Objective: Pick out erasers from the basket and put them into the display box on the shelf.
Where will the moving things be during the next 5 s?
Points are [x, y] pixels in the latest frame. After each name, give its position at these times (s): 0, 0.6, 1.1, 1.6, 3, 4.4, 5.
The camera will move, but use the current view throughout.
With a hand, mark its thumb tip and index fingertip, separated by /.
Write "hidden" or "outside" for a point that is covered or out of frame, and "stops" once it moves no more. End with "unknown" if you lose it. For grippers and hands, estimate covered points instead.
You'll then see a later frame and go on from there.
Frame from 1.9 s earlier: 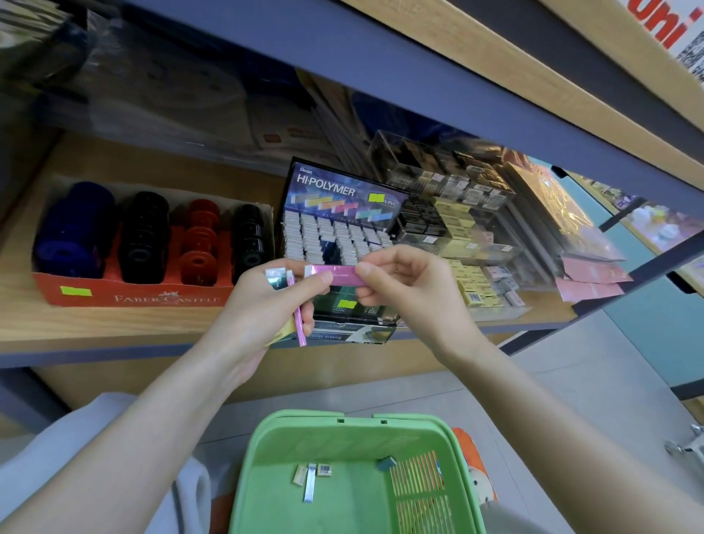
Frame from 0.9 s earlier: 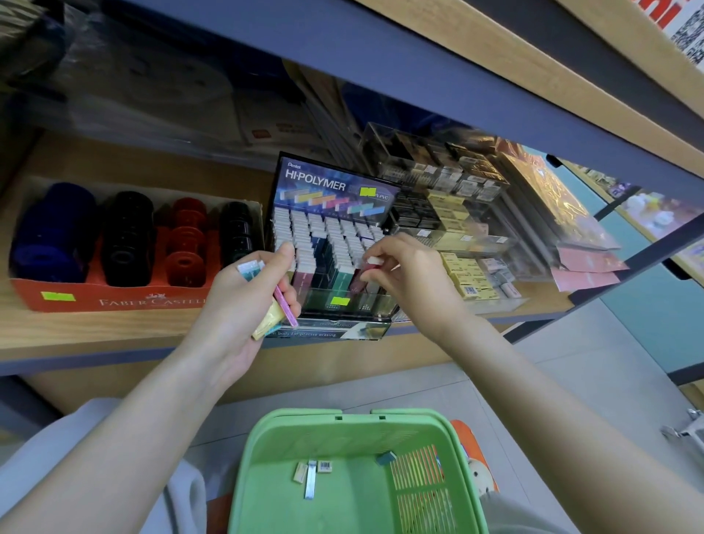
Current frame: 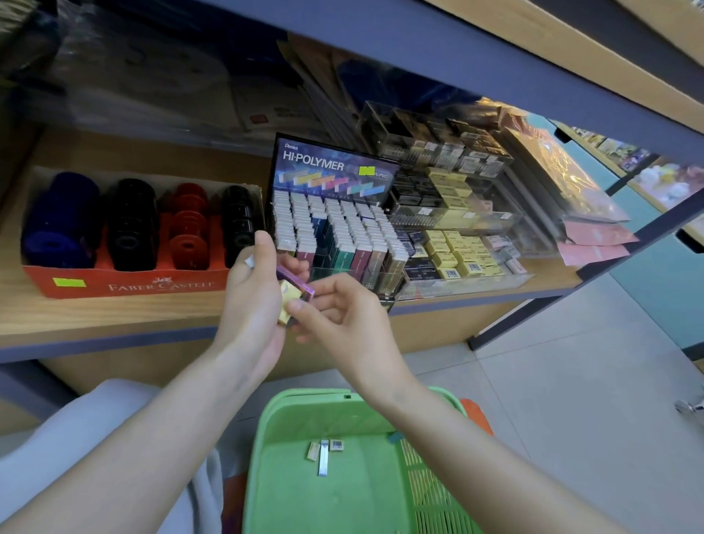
slim pink eraser: [295, 282] [319, 285] [404, 231] [371, 251] hidden hidden hidden
slim teal eraser: [251, 262] [297, 327] [290, 312] [280, 301] [379, 285] [411, 306] [415, 301]
small yellow eraser: [288, 299] [310, 311] [315, 294] [317, 277] [488, 260] [472, 238] hidden
left hand: [258, 227]/[287, 251] [322, 286]/[348, 289] [317, 291]/[326, 288] [312, 274]/[328, 262] [395, 278]/[396, 282] [443, 299]/[446, 299] [434, 297]/[434, 291]
right hand: [287, 301]/[303, 297] [324, 285]/[338, 297] [407, 225]/[395, 236] [378, 242]/[370, 237] [479, 260]/[480, 279] [472, 232]/[474, 232] [449, 271]/[438, 285]

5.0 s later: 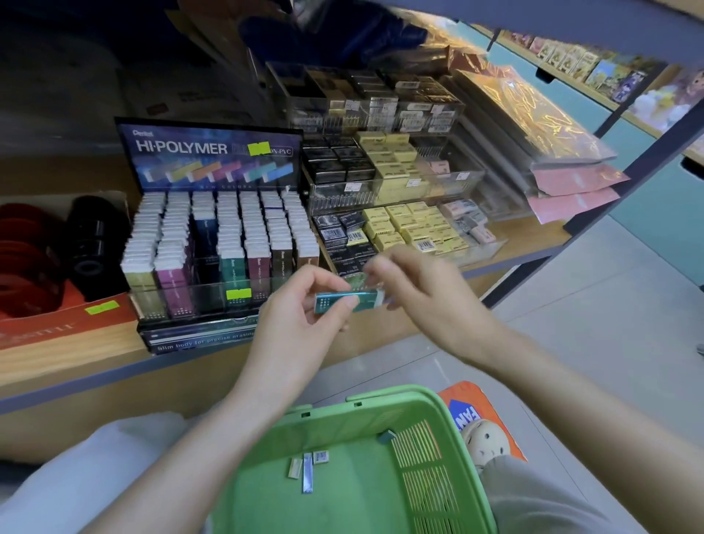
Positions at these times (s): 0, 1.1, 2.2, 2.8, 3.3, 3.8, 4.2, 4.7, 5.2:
slim teal eraser: [348, 301] [248, 257] [240, 287] [240, 287] [240, 287] hidden hidden hidden hidden
small yellow eraser: hidden hidden outside outside outside outside [393, 532] [375, 509] [341, 475]
small yellow eraser: [295, 468] [295, 468] [295, 468] [295, 468] [295, 468] [295, 468] [297, 468] [320, 488] [326, 477]
small yellow eraser: [321, 457] [321, 457] [321, 457] [321, 457] [322, 457] hidden hidden hidden [325, 507]
left hand: [357, 297]/[351, 291] [170, 296]/[180, 254] [179, 401]/[195, 366] [240, 420]/[245, 408] [307, 456]/[312, 451] [284, 473]/[286, 468] [311, 477]/[289, 468] [326, 491]/[331, 488] [347, 479]/[345, 470]
right hand: [372, 260]/[365, 279] [232, 226]/[234, 225] [301, 372]/[297, 355] [323, 476]/[320, 447] [312, 462]/[321, 450] [341, 479]/[343, 456] outside/[389, 520] [373, 502]/[376, 502] [379, 503]/[384, 494]

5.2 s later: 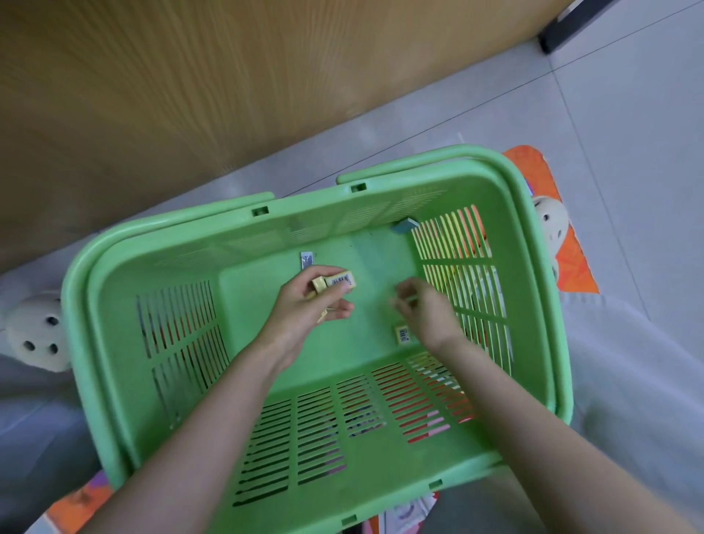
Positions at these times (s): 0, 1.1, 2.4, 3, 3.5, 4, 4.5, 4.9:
slim grey eraser: [307, 260] [307, 260] [307, 260] [303, 271] [311, 281] hidden hidden hidden
slim blue eraser: [405, 226] [405, 226] [294, 286] [265, 289] [279, 307] [142, 306] hidden hidden
small yellow eraser: [403, 335] [315, 271] [278, 274] [249, 272] [262, 280] [101, 253] hidden hidden
small yellow eraser: [319, 285] [291, 280] [258, 291] [224, 291] [218, 321] outside hidden hidden
left hand: [348, 286]/[346, 274] [326, 276]/[319, 260] [295, 278]/[282, 263] [261, 273]/[253, 263] [266, 300]/[252, 283] outside unknown
right hand: [392, 299]/[397, 288] [380, 252]/[389, 243] [297, 287]/[300, 284] [305, 283]/[317, 279] [290, 303]/[300, 289] unknown

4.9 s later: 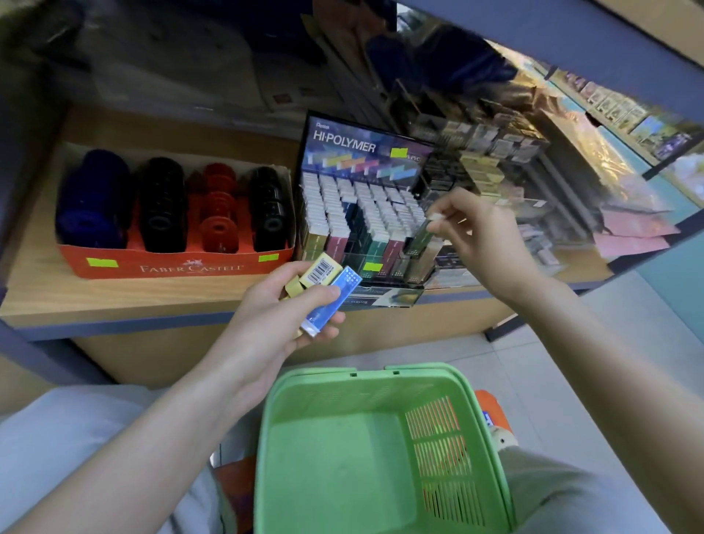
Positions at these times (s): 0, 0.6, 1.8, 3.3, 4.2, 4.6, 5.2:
slim blue eraser: [331, 301] [349, 290] [382, 298] [356, 216] hidden hidden hidden
small yellow eraser: [321, 272] [346, 261] [352, 264] [294, 205] [511, 214] [487, 256] [487, 258]
small yellow eraser: hidden hidden [361, 279] [308, 228] [411, 254] [435, 264] [440, 270]
small yellow eraser: [295, 287] [318, 278] [329, 282] [287, 248] [383, 256] [410, 264] [416, 270]
small yellow eraser: hidden [320, 320] [325, 303] [278, 267] [372, 268] [399, 273] [405, 278]
left hand: [340, 285]/[340, 264] [364, 276]/[359, 254] [361, 283]/[363, 260] [291, 210]/[306, 199] [419, 258]/[425, 241] [441, 269]/[446, 254] [446, 273]/[445, 261]
right hand: [428, 222]/[431, 220] [419, 231]/[422, 227] [388, 300]/[397, 290] [352, 203]/[346, 191] [502, 224]/[503, 208] [484, 262]/[483, 248] [491, 265]/[481, 252]

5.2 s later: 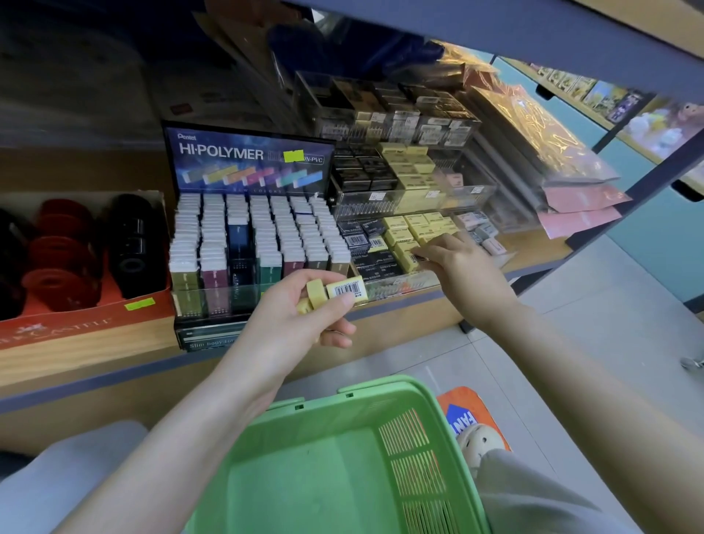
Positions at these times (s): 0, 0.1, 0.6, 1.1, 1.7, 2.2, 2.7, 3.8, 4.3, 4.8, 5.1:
small yellow eraser: [347, 291] [346, 290] [384, 289] [437, 232] [452, 226] [446, 227] hidden hidden hidden hidden hidden
small yellow eraser: [317, 294] [318, 293] [330, 296] [333, 291] [345, 298] [354, 297] [371, 307] [452, 239] [457, 240] hidden hidden
small yellow eraser: [305, 306] [305, 306] [336, 324] [316, 308] hidden hidden [332, 312] [368, 311] [371, 311] [404, 350] [479, 291]
left hand: [352, 294]/[353, 278] [352, 293]/[350, 279] [356, 288]/[356, 291] [350, 282]/[360, 280] [363, 290]/[375, 284] [362, 290]/[380, 280] [372, 303]/[378, 294] [379, 313]/[388, 289] [374, 310]/[386, 295] [403, 363]/[415, 346] [438, 299]/[446, 278]
right hand: [428, 266]/[417, 253] [427, 264]/[415, 249] [385, 291]/[376, 276] [441, 220]/[434, 224] [454, 220]/[456, 220] [445, 225]/[448, 222] [441, 226]/[436, 220] [463, 246]/[454, 226] [460, 243]/[453, 236] [404, 337]/[392, 353] [478, 293]/[483, 285]

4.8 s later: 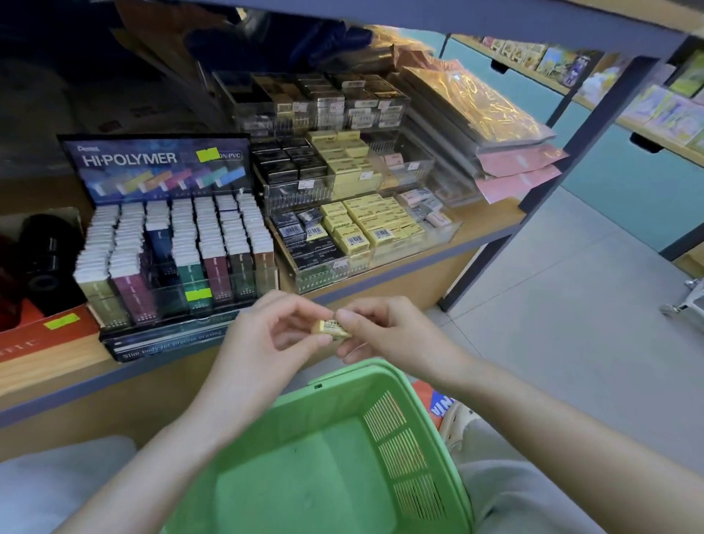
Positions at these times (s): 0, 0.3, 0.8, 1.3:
small yellow eraser: [332, 328] [411, 262] [407, 226] [398, 229]
left hand: [333, 341]/[338, 322] [364, 274]/[372, 253] [366, 259]/[381, 223] [364, 259]/[380, 223]
right hand: [333, 316]/[323, 334] [411, 264]/[413, 255] [412, 218]/[406, 213] [400, 221]/[402, 219]

